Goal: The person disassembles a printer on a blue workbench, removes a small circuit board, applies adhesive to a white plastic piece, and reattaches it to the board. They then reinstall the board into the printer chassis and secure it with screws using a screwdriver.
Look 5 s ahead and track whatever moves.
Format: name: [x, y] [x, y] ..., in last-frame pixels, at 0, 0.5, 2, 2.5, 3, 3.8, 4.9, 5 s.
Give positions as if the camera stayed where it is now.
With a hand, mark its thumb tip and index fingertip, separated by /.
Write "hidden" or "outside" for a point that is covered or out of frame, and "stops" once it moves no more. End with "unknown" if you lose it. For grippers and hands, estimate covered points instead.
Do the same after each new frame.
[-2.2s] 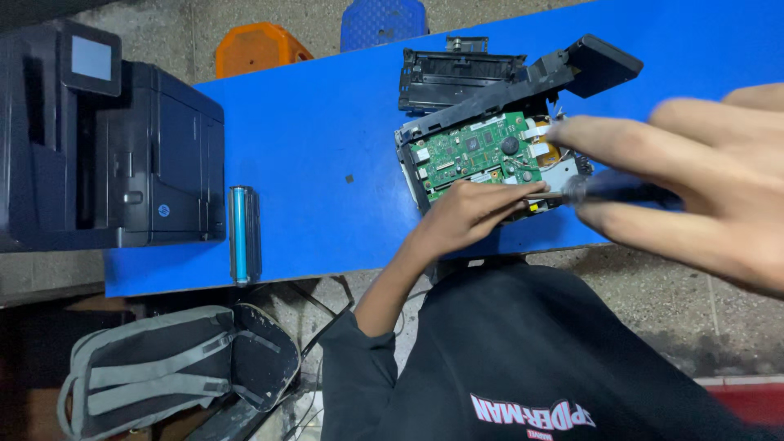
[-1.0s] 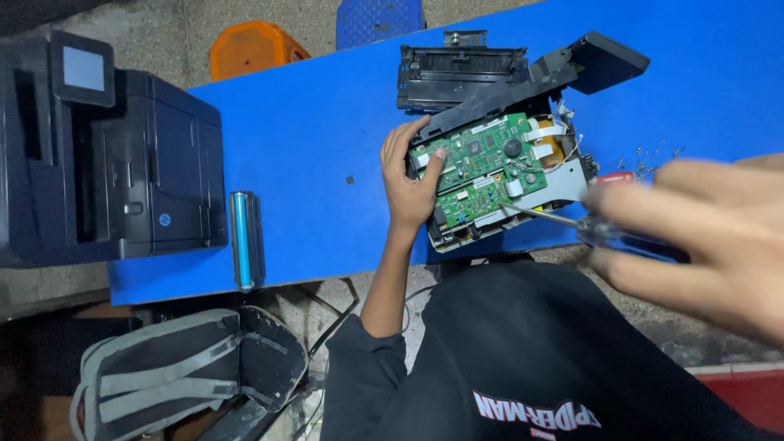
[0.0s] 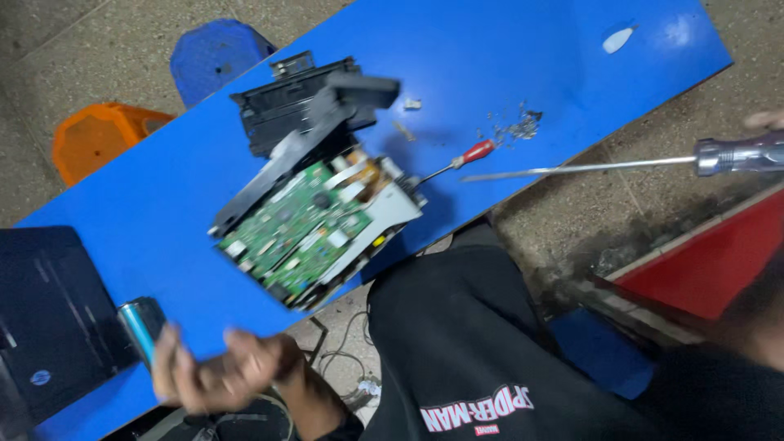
long screwdriver with dark handle: [686, 159] [760, 139] [729, 132] [721, 129] [718, 131] [710, 84] [529, 159] [449, 184]
small metal screw: hidden hidden hidden hidden [540, 121] [547, 117] [359, 245] [321, 258]
left hand: [240, 318]/[197, 333] [541, 151]/[536, 130] [541, 125]/[534, 125] [547, 127]/[541, 124] [544, 123]/[542, 125] [528, 129]/[531, 120] [299, 365]/[288, 289] [225, 433]/[250, 305]
right hand: [696, 193]/[716, 156] outside [745, 127]/[776, 95] [735, 126]/[761, 92] [734, 127]/[760, 93] outside [552, 151]/[523, 132] [471, 191]/[446, 172]

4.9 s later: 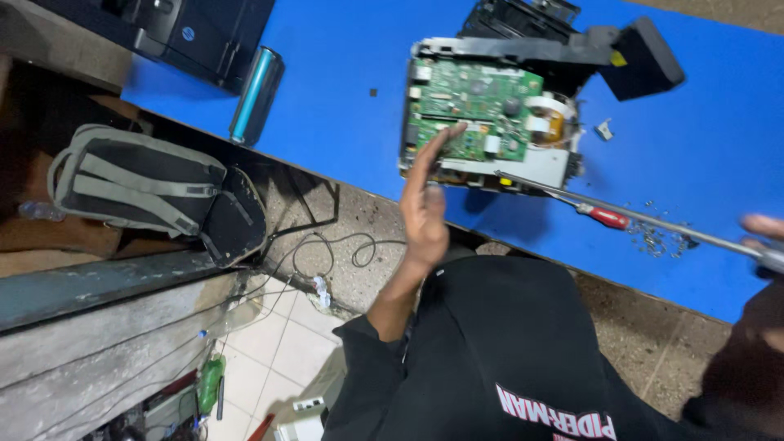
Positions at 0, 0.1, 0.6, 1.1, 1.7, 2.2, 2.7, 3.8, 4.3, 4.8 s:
long screwdriver with dark handle: [710, 240] [654, 190] [553, 107] [518, 82] [530, 68] [514, 63] [492, 14] hidden outside outside
small metal screw: [500, 173] [484, 149] [444, 128] [402, 109] hidden hidden hidden hidden hidden hidden
left hand: [443, 187]/[468, 139] [377, 170]/[445, 119] [348, 125]/[450, 107] [386, 118]/[473, 105] [474, 133]/[494, 102] [476, 125]/[493, 94] [467, 114]/[475, 81] [474, 117]/[472, 81] [547, 287]/[552, 276] [610, 210]/[621, 205]
right hand: [743, 250]/[730, 217] [667, 210]/[660, 181] [551, 130]/[553, 95] [512, 102]/[537, 60] [510, 124]/[505, 45] [521, 94]/[505, 39] [472, 101]/[513, 60] [498, 211]/[484, 155] outside outside

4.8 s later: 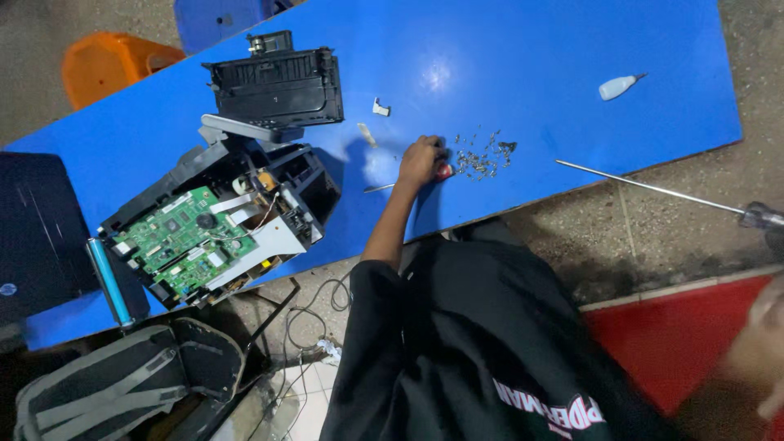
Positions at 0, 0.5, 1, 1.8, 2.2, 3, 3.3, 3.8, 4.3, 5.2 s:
long screwdriver with dark handle: [723, 208] [694, 171] [561, 149] [448, 192] outside outside outside hidden hidden hidden
small metal screw: hidden [432, 144] [404, 200] [297, 270] outside outside hidden hidden hidden hidden
left hand: [442, 164]/[446, 155] [437, 148]/[435, 143] [407, 205]/[402, 200] [297, 276]/[293, 255] [40, 434]/[104, 321] [110, 320]/[89, 302] [129, 300]/[98, 291] [138, 297]/[124, 295] [125, 297]/[107, 297] [134, 291]/[119, 296]
right hand: outside [765, 189]/[778, 182] [621, 138]/[675, 102] [468, 191]/[512, 137] [69, 379]/outside [10, 379]/outside [5, 377]/outside [11, 377]/outside outside outside

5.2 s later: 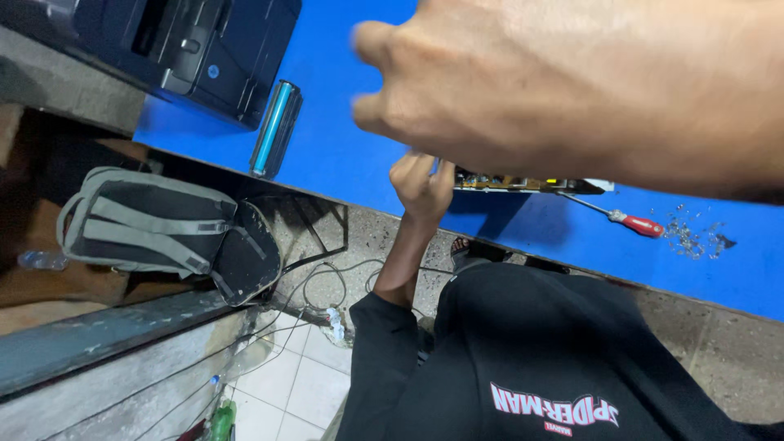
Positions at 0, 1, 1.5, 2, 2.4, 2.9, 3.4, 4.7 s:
open printer chassis with green circuit boards: [527, 159] [527, 159] [671, 174] [669, 188] [601, 161] [645, 103] [627, 112] outside
long screwdriver with dark handle: hidden outside [610, 260] [644, 234] [640, 219] [640, 219] [640, 219] hidden
left hand: [454, 144]/[448, 139] [427, 166]/[430, 146] [458, 151]/[456, 130] [461, 143]/[458, 123] [449, 135]/[449, 120] [461, 148]/[459, 123] [460, 142]/[451, 122] [637, 152]/[630, 131]
right hand: [477, 128]/[440, 94] [764, 290]/[750, 280] [609, 278]/[628, 278] [649, 243]/[670, 235] [592, 207]/[612, 174] [628, 201]/[647, 172] [623, 180]/[630, 167] [622, 160]/[616, 135]

